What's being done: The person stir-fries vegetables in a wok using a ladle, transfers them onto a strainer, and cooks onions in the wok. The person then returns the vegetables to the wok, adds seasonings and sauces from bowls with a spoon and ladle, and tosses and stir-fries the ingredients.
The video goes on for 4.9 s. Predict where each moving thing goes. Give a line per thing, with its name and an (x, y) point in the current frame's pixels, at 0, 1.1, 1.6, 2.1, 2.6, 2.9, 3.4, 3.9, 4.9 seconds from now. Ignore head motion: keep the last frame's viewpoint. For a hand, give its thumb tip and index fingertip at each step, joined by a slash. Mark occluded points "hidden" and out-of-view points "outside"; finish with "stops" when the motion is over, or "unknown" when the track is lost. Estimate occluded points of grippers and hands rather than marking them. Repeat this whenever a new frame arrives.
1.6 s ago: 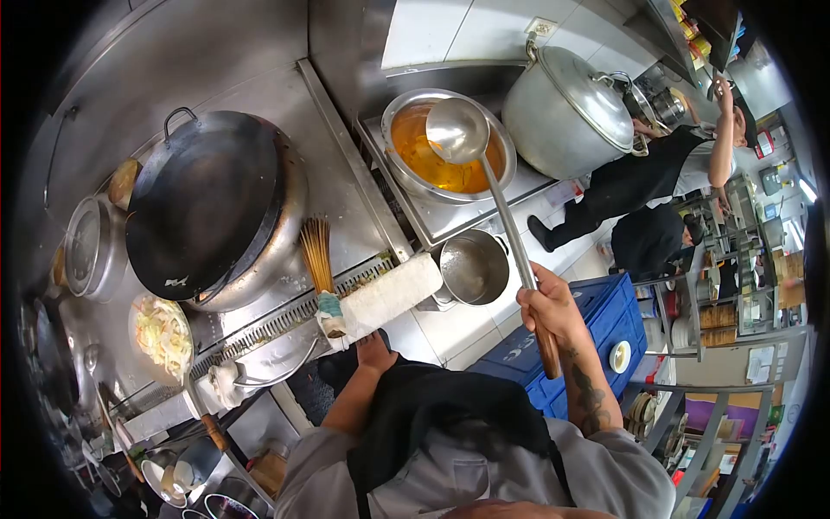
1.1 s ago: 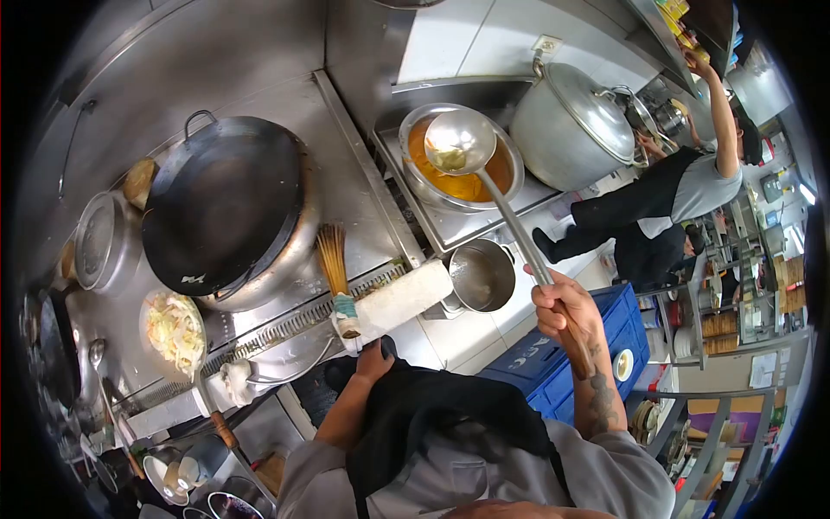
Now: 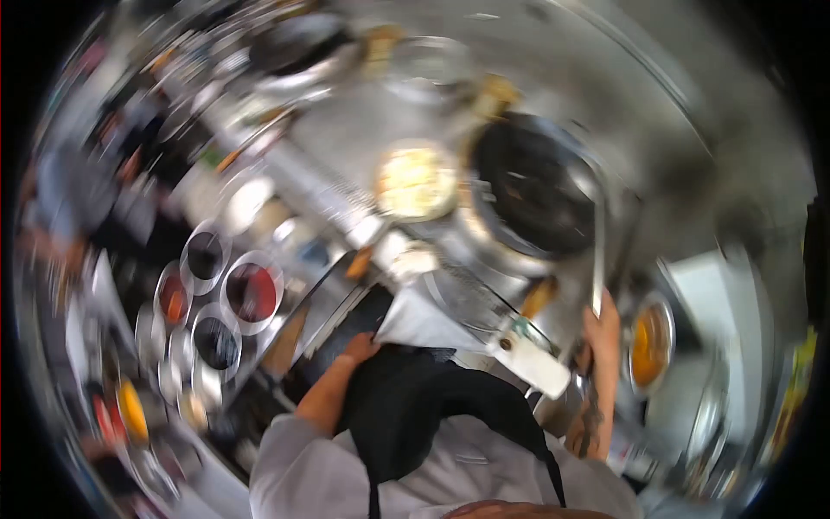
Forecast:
long steel ladle with wooden handle: (599, 240) (534, 276) (532, 288) (545, 285) (567, 267) (577, 272) (614, 276) (573, 280) (548, 219)
handful of sliced red onion: hidden (174, 450) (179, 446) (178, 449) (162, 476) (153, 428) (512, 191) (542, 186) (542, 186)
left hand: (381, 344)/(375, 337) (187, 460)/(176, 456) (187, 460)/(179, 452) (180, 462)/(178, 459) (159, 479)/(157, 475) (156, 437)/(155, 434) (522, 209)/(518, 197) (556, 145)/(554, 140) (536, 247)/(526, 247)
right hand: (590, 309)/(599, 287) (517, 306)/(514, 302) (522, 318)/(519, 314) (540, 321)/(535, 318) (571, 297)/(565, 298) (579, 313)/(576, 316) (597, 336)/(597, 320) (564, 362)/(578, 338) (549, 273)/(552, 259)

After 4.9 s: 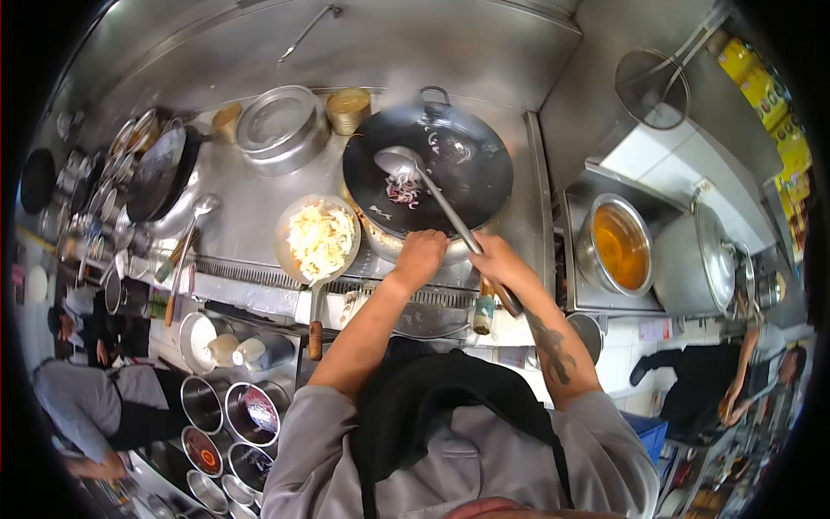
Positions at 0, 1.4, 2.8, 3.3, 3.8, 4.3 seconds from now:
long steel ladle with wooden handle: (445, 208) (489, 200) (474, 203) (430, 250) (440, 229) (414, 223)
left hand: (448, 242)/(440, 246) (373, 384)/(373, 385) (333, 335)/(311, 315) (328, 335)/(316, 319) (323, 321)/(321, 317) (320, 319)/(321, 320)
right hand: (474, 258)/(470, 241) (508, 255)/(510, 236) (481, 251)/(486, 239) (470, 325)/(471, 312) (460, 281)/(458, 273) (440, 277)/(439, 269)

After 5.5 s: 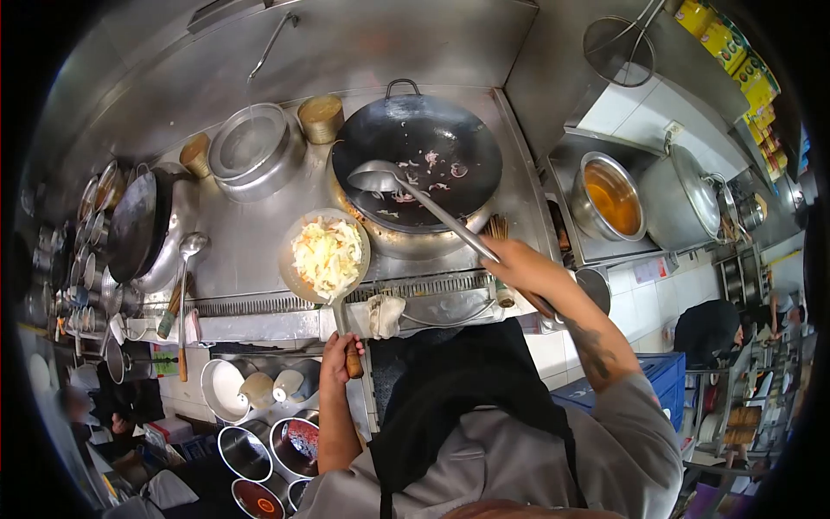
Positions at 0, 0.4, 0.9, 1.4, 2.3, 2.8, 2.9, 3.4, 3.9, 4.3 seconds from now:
long steel ladle with wooden handle: (444, 217) (486, 208) (469, 192) (495, 200) (440, 208) (476, 200) (472, 211) (511, 193) (568, 185) (588, 170)
perforated steel strainer with wooden handle: (324, 257) (325, 256) (324, 256) (325, 256) (324, 256) (308, 264) (305, 261) (341, 182) (393, 125) (389, 137)
pile of chopped pale and orange vegetables: (327, 256) (327, 256) (327, 256) (327, 256) (326, 255) (312, 264) (308, 259) (348, 182) (419, 171) (420, 173)
left hand: (350, 333)/(349, 333) (350, 333)/(349, 333) (349, 333)/(351, 333) (349, 332)/(351, 332) (352, 327)/(351, 323) (344, 350)/(342, 340) (340, 354)/(339, 343) (378, 279)/(374, 273) (405, 211)/(390, 194) (382, 187)/(375, 161)
right hand: (486, 262)/(478, 240) (506, 251)/(510, 243) (481, 235)/(483, 227) (511, 251)/(512, 242) (471, 252)/(469, 249) (495, 245)/(494, 232) (503, 254)/(498, 245) (529, 235)/(526, 231) (580, 234)/(573, 230) (603, 235)/(596, 213)

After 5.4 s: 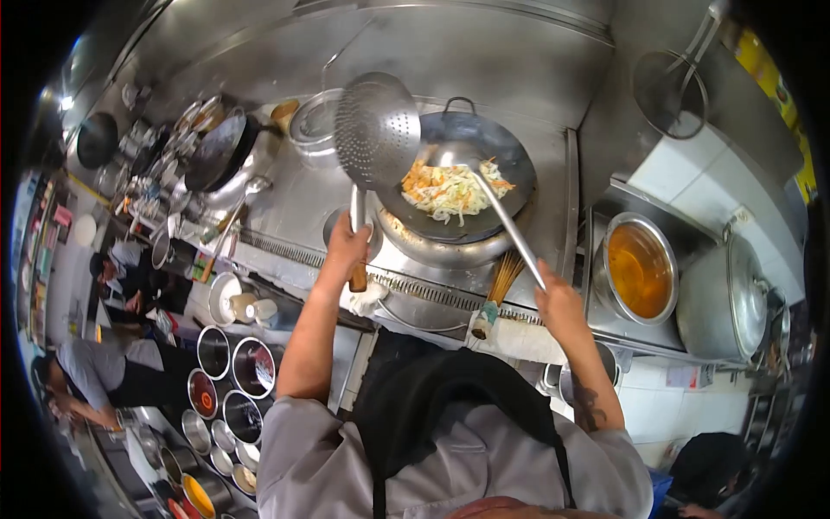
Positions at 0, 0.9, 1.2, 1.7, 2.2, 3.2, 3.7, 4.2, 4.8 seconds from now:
long steel ladle with wooden handle: (499, 210) (280, 309) (272, 354) (280, 364) (285, 315) (506, 193) (477, 223) (476, 256) (470, 256)
black wok: (456, 176) (456, 176) (456, 176) (456, 176) (456, 176) (456, 176) (453, 179) (444, 199) (445, 192)
perforated steel strainer with wooden handle: (377, 132) (342, 229) stops
crumpled white cloth: (366, 298) (366, 298) (366, 298) (366, 298) (366, 298) (422, 248) (434, 239) (423, 277) (417, 259)
left hand: (370, 225)/(364, 216) (324, 327)/(324, 320) (349, 388)/(346, 383) (354, 393)/(348, 388) (370, 343)/(352, 324) (406, 223)/(430, 235) (440, 228)/(441, 229) (434, 258)/(440, 261) (421, 246)/(425, 250)
right hand: (541, 293)/(543, 266) (345, 343)/(335, 334) (317, 365)/(309, 357) (318, 371)/(316, 370) (336, 322)/(320, 333) (504, 236)/(506, 235) (514, 280)/(512, 260) (533, 310)/(528, 277) (535, 305)/(526, 285)

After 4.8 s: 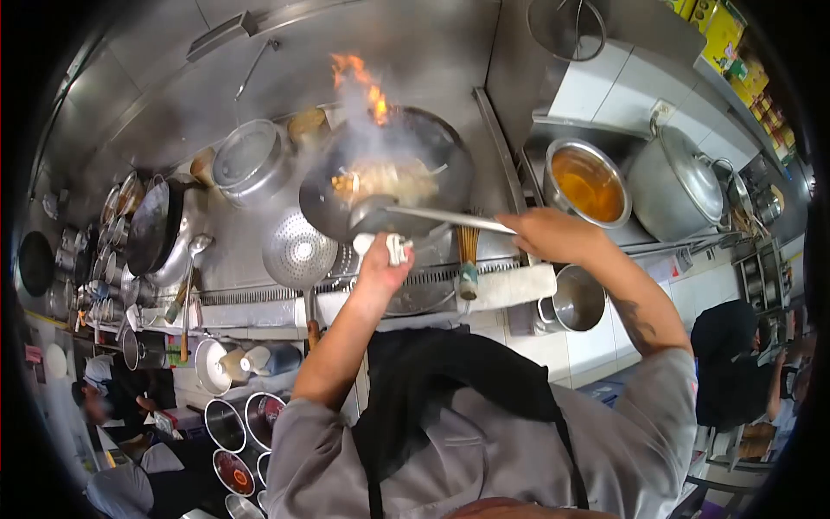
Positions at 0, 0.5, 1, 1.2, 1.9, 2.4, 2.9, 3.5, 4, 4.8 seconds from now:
long steel ladle with wooden handle: (444, 215) (452, 190) (406, 162) (402, 186) (442, 200) (438, 191) (437, 203) (436, 205) (435, 175) (433, 165)
black wok: (386, 179) (385, 175) (381, 161) (382, 161) (388, 173) (388, 175) (392, 199) (386, 171) (384, 192) (379, 168)
pile of chopped pale and orange vegetables: (384, 182) (377, 147) (381, 168) (384, 169) (382, 170) (384, 156) (387, 155) (394, 164) (382, 126) (381, 159)
crumpled white cloth: (386, 247) (382, 251) (379, 222) (380, 224) (385, 236) (388, 256) (395, 299) (376, 236) (386, 284) (367, 227)
left hand: (388, 231)/(394, 233) (385, 238)/(388, 238) (386, 210)/(385, 213) (386, 212)/(386, 213) (386, 220)/(392, 223) (391, 244)/(396, 247) (397, 274)/(401, 278) (378, 227)/(384, 235) (393, 268)/(395, 269) (373, 216)/(373, 218)
right hand: (520, 235)/(504, 222) (515, 217)/(503, 200) (418, 187)/(419, 186) (447, 217)/(440, 199) (501, 225)/(491, 210) (484, 221)/(479, 209) (491, 232)/(480, 214) (505, 245)/(491, 225) (497, 214)/(487, 191) (503, 200)/(496, 180)

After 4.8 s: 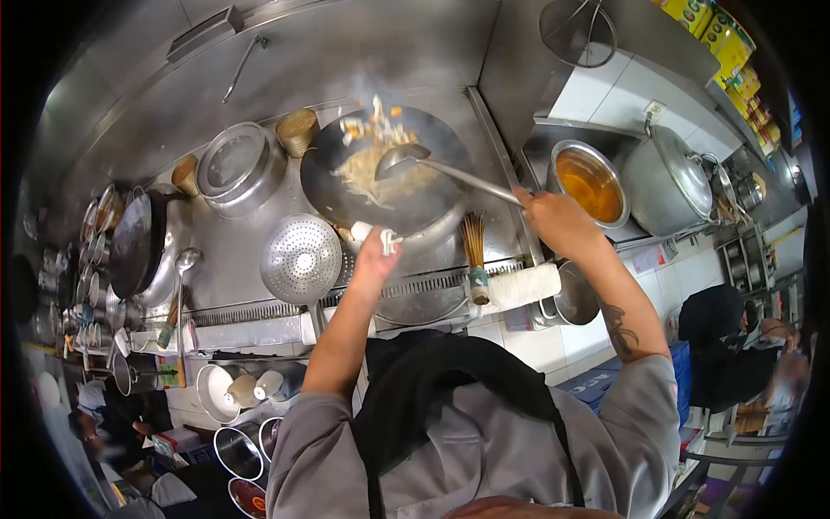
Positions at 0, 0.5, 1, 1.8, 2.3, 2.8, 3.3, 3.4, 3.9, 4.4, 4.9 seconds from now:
long steel ladle with wooden handle: (460, 175) (447, 186) (448, 206) (446, 199) (446, 206) (444, 219) (466, 193) (483, 216) (571, 237) (604, 338) (584, 329)
black wok: (385, 174) (385, 170) (394, 202) (393, 198) (391, 190) (386, 179) (387, 168) stops
pile of chopped pale and orange vegetables: (381, 162) (385, 178) (391, 183) (387, 176) (388, 158) (386, 190) (386, 171) stops
crumpled white cloth: (379, 237) (383, 235) (406, 305) (389, 292) (387, 284) (372, 249) (376, 234) (378, 234) (364, 271) (357, 306) (352, 312)
left hand: (384, 225)/(384, 227) (388, 224)/(389, 224) (410, 281)/(416, 284) (393, 272)/(397, 274) (392, 275)/(393, 277) (380, 235)/(381, 236) (385, 224)/(384, 227) (388, 224)/(387, 226) (357, 251)/(360, 252) (368, 319)/(344, 303) (355, 324)/(330, 292)
right hand: (533, 213)/(525, 192) (495, 211)/(487, 196) (512, 233)/(504, 224) (503, 246)/(498, 217) (503, 245)/(496, 224) (509, 257)/(500, 236) (511, 271)/(517, 246) (514, 279)/(521, 257) (565, 311)/(565, 298) (585, 368)/(584, 364) (575, 348)/(574, 351)

